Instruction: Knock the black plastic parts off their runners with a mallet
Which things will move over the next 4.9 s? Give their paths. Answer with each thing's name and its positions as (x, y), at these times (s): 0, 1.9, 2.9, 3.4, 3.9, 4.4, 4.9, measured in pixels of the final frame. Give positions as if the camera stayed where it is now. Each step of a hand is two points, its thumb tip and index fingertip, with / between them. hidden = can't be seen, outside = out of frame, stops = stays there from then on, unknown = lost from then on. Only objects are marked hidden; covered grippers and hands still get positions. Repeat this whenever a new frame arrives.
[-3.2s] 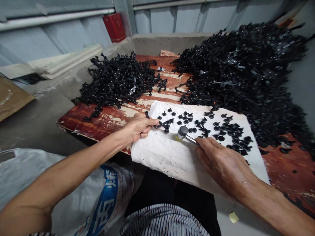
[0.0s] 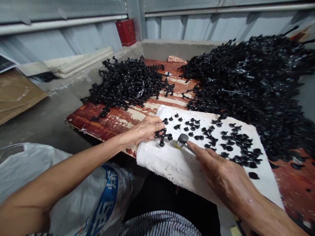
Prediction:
mallet with yellow tip and black handle: (186, 144) (180, 113) (177, 110) (185, 128) (195, 135) (205, 157) (197, 164)
black plastic runner: (162, 134) (161, 131) (160, 131) (172, 145) (179, 136) (174, 135) (175, 133)
left hand: (165, 125)/(161, 130) (162, 124)/(158, 129) (163, 124)/(157, 130) (178, 137)/(169, 142) (180, 139)/(175, 142) (174, 132)/(167, 139) (174, 131)/(169, 137)
right hand: (210, 163)/(189, 143) (191, 126)/(178, 110) (187, 126)/(175, 112) (179, 134)/(185, 135) (187, 142)/(191, 145) (197, 165)/(194, 171) (196, 173)/(193, 182)

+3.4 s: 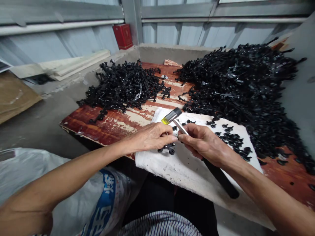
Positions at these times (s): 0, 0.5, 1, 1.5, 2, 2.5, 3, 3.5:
mallet with yellow tip and black handle: (182, 129) (191, 136) (201, 156) (193, 163) (194, 162) (189, 116) (179, 119) hidden
black plastic runner: (170, 146) (177, 137) (171, 136) stops
left hand: (176, 138)/(167, 143) (177, 140)/(172, 144) (172, 133)/(165, 140) (172, 133)/(166, 138) (173, 133)/(165, 139) (170, 133)/(163, 136) stops
right hand: (176, 135)/(182, 136) (184, 142)/(188, 146) (193, 164)/(191, 170) (193, 172)/(191, 180) (195, 173)/(193, 182) (201, 134)/(188, 114) (194, 133)/(180, 118) unknown

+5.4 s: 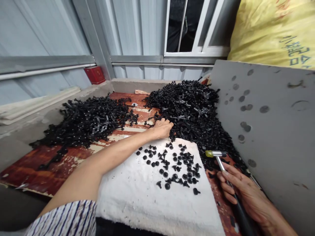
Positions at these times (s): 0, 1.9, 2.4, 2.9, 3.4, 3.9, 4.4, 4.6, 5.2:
mallet with yellow tip and black handle: (220, 165) (220, 166) (220, 167) (220, 167) (220, 167) (223, 170) (229, 172) (240, 183) (219, 191)
black plastic runner: hidden hidden hidden hidden hidden (173, 119) (186, 131) (209, 158) (188, 185)
small cluster of black plastic pieces: (133, 119) (133, 119) (131, 117) (122, 122) hidden hidden hidden hidden hidden
left hand: (168, 130)/(170, 129) (163, 124)/(161, 124) (134, 121)/(136, 118) (123, 124)/(127, 121) (159, 131)/(165, 132) (170, 119)/(172, 121) (183, 130)/(184, 134) (193, 160)/(194, 162) (181, 186)/(173, 184)

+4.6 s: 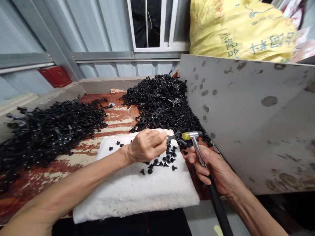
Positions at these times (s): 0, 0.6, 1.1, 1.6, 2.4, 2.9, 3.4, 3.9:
mallet with yellow tip and black handle: (198, 151) (183, 160) (161, 170) (155, 173) (166, 169) (150, 175) (143, 175) (145, 174)
black plastic runner: (174, 138) (161, 164) (144, 180) (139, 185) (140, 176) (118, 178) (99, 160) (99, 160)
left hand: (162, 142)/(165, 144) (155, 166)/(149, 167) (146, 179)/(143, 187) (141, 190)/(137, 190) (133, 182)/(134, 174) (122, 172)/(116, 179) (105, 155)/(100, 160) (106, 154)/(101, 160)
right hand: (196, 147)/(191, 152) (172, 166)/(177, 162) (150, 179)/(160, 177) (144, 183)/(154, 178) (151, 177)/(163, 174) (137, 186)/(146, 181) (134, 186)/(141, 186) (136, 183)/(142, 184)

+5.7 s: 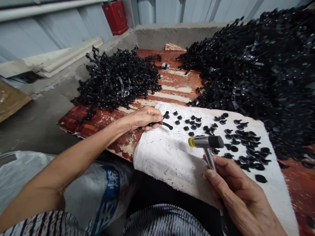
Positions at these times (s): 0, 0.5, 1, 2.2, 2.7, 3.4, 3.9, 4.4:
mallet with yellow tip and black handle: (209, 157) (210, 157) (210, 157) (193, 116) (180, 101) (184, 97) (200, 104) (224, 119)
black plastic runner: (160, 122) (161, 122) (161, 122) (161, 123) (161, 122) (160, 124) (165, 114) (166, 108)
left hand: (166, 120)/(156, 125) (167, 120)/(157, 125) (164, 119)/(158, 124) (163, 120)/(155, 125) (162, 120)/(155, 125) (162, 120)/(155, 126) (167, 113)/(162, 117) (168, 110)/(165, 110)
right hand: (205, 172)/(200, 159) (204, 170)/(199, 159) (205, 170)/(200, 159) (202, 133)/(194, 125) (186, 117)/(177, 108) (182, 118)/(174, 112) (196, 112)/(191, 106) (220, 125)/(215, 117)

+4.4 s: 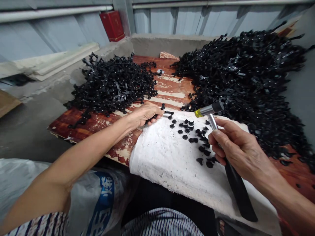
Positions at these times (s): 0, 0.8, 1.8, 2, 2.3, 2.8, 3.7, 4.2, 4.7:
mallet with yellow tip and black handle: (213, 123) (206, 123) (181, 104) (184, 105) (190, 106) (204, 135) (207, 144) (212, 154) (213, 154)
black plastic runner: (162, 113) (162, 113) (162, 113) (163, 114) (159, 113) (180, 122) (180, 169) (159, 135) (160, 134)
left hand: (164, 114)/(161, 114) (163, 115)/(160, 115) (161, 116)/(159, 118) (161, 117)/(159, 119) (163, 113)/(162, 113) (180, 112)/(177, 117) (189, 162)/(184, 167) (169, 127)/(164, 132) (168, 125)/(166, 131)
right hand: (210, 129)/(206, 121) (205, 131)/(198, 122) (187, 122)/(178, 109) unknown

